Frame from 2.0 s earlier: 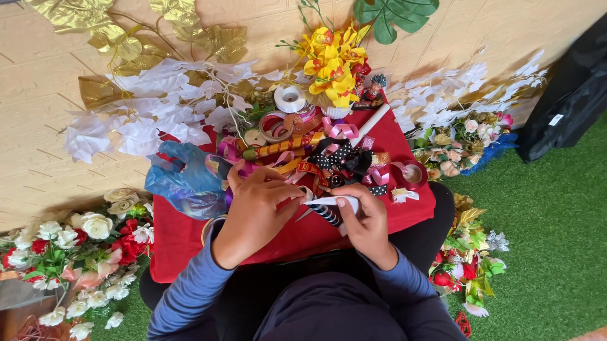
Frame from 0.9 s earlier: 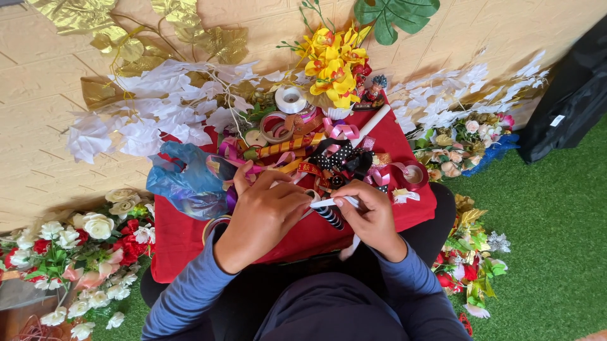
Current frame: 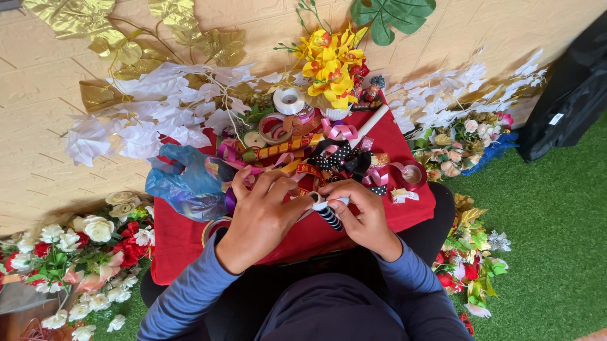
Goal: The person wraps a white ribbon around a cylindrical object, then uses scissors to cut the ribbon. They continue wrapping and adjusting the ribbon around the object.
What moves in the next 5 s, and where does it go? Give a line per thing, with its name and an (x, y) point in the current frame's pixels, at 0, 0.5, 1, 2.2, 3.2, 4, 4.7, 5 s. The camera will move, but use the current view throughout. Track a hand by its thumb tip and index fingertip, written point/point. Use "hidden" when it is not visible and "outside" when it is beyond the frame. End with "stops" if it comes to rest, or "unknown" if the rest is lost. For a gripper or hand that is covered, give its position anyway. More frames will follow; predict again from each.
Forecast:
white ribbon strip: (332, 203) (322, 211) (328, 204) (314, 206) (328, 213) (322, 209) (327, 213) (320, 213)
left hand: (306, 199)/(304, 203) (295, 189)/(296, 197) (297, 198)/(300, 202) (295, 196)/(298, 197) (300, 210)/(302, 213) (299, 195)/(312, 199) (307, 196)/(309, 203) (300, 195)/(322, 200)
right hand: (329, 198)/(327, 201) (317, 212)/(316, 209) (320, 202)/(320, 201) (322, 209)/(317, 206) (316, 207)/(314, 207) (313, 197)/(313, 199) (307, 193)/(304, 184) (297, 197)/(295, 191)

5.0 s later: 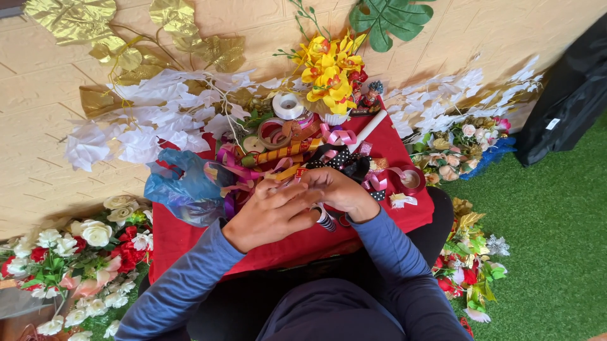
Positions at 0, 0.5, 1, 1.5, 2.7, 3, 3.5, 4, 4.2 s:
teal striped tube: (325, 220) (324, 219) (324, 217) (318, 208) (324, 202) stops
white ribbon strip: (322, 214) (320, 214) (317, 208) (310, 204) (315, 192) (315, 194) (310, 191) (320, 212) (320, 220)
left hand: (302, 197)/(324, 201) (308, 209)/(318, 213) (305, 201)/(308, 207) (297, 193)/(301, 202) (312, 210)/(310, 207) (315, 209)/(313, 208) (309, 207)/(308, 207) (319, 211)/(315, 203) (306, 193)/(311, 180)
right hand: (299, 199)/(297, 193) (306, 188)/(301, 182) (297, 192)/(295, 186) (314, 213)/(319, 189) (318, 190)/(326, 182) (316, 191)/(322, 188) (310, 201)/(315, 192) (310, 197)/(319, 195) (312, 196)/(320, 199)

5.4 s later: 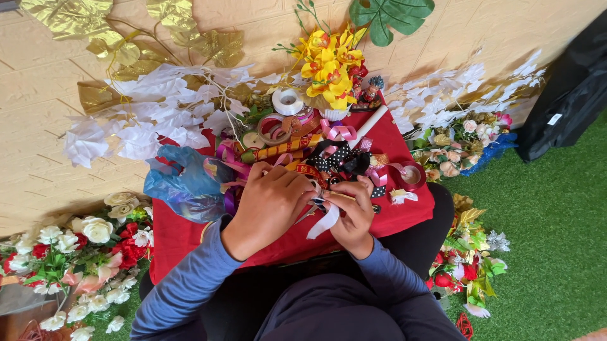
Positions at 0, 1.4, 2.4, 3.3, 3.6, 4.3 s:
white ribbon strip: (324, 221) (335, 210) (325, 203) (326, 171) (301, 199) (305, 207)
left hand: (310, 192)/(306, 191) (320, 221)/(311, 213) (311, 213)/(315, 220) (293, 205)/(300, 213) (291, 200)/(296, 207) (295, 208)/(300, 209)
right hand: (324, 201)/(324, 197) (334, 185)/(325, 192) (291, 183)/(290, 185) (344, 164)/(341, 157) (336, 207)/(334, 183) (308, 216)/(313, 198)

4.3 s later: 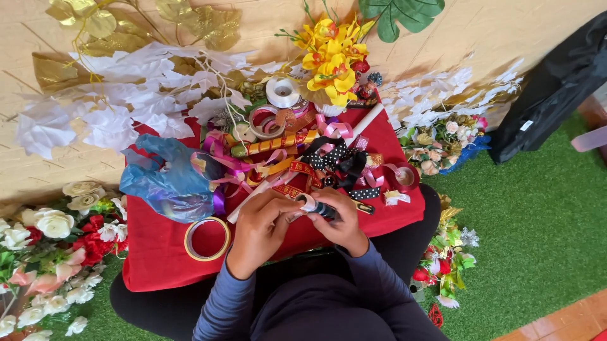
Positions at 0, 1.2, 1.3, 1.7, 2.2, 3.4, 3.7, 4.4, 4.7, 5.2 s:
teal striped tube: (322, 209) (326, 184) (327, 183) (336, 176) (334, 178) (325, 189) (313, 201) (285, 212) (284, 218) (288, 229)
white ribbon strip: (305, 206) (301, 194) (302, 195) (301, 198) (299, 209) (319, 213) (318, 210) (314, 198) (311, 183) (318, 173)
left hand: (297, 207)/(302, 209) (296, 219)/(292, 224) (295, 223)/(293, 226) (284, 231)/(279, 234) (281, 246)/(274, 253) (272, 237)/(291, 226) (305, 203)/(312, 198) (269, 195)/(288, 184) (262, 201)/(289, 188) (266, 203)/(299, 210)
right hand: (306, 214)/(312, 196) (317, 187)/(326, 169) (320, 186)/(333, 166) (331, 179)/(342, 163) (337, 184)/(324, 185) (318, 194)/(316, 183) (317, 202)/(318, 181) (318, 216)/(300, 203) (314, 206)/(317, 175) (315, 199)/(318, 175)

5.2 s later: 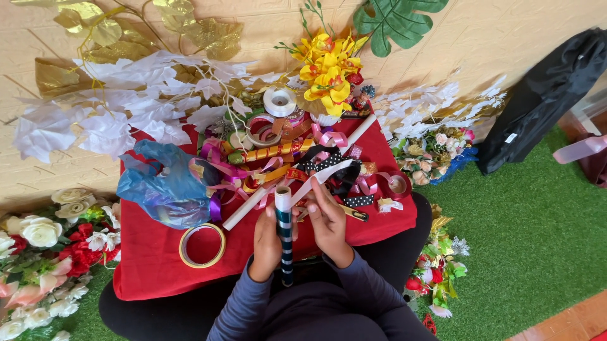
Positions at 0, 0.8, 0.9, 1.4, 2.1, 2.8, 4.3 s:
teal striped tube: (285, 234) (286, 223) (287, 212) (302, 174) (284, 159) (302, 162) (304, 173)
white ribbon strip: (315, 180) (315, 177) (314, 171) (326, 133) (288, 156) (314, 158) (315, 190)
left hand: (265, 209)/(297, 215) (301, 204)/(288, 190) (298, 197)/(292, 182) (314, 176)/(311, 146) (270, 155)/(286, 149) (305, 161)/(308, 152) (312, 173)/(312, 153)
right hand: (312, 205)/(315, 182) (319, 193)/(324, 171) (318, 187)/(322, 165) (317, 162)/(320, 135) (319, 159)/(310, 139) (313, 163)/(320, 164) (308, 179)/(306, 147)

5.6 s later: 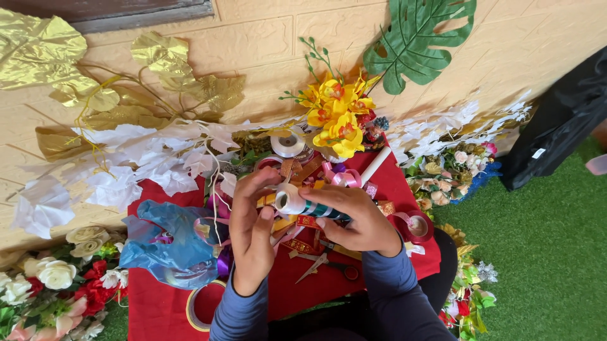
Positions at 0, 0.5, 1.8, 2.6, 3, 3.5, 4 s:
teal striped tube: (316, 207) (317, 219) (300, 233) (322, 213) (321, 222) stops
white ribbon strip: (291, 200) (294, 215) (277, 222) (300, 208) (301, 219) stops
left hand: (267, 208)/(271, 174) (279, 220)/(293, 196) (272, 195)/(282, 196) (289, 191)/(289, 188) (289, 222)/(302, 190) (289, 210)/(295, 196) (290, 210)/(287, 209)
right hand: (316, 217)/(303, 195) (320, 230)/(301, 201) (316, 241)/(290, 212) (330, 221)/(306, 196) (334, 225)/(308, 203) (334, 225)/(308, 204) (329, 222)/(302, 196)

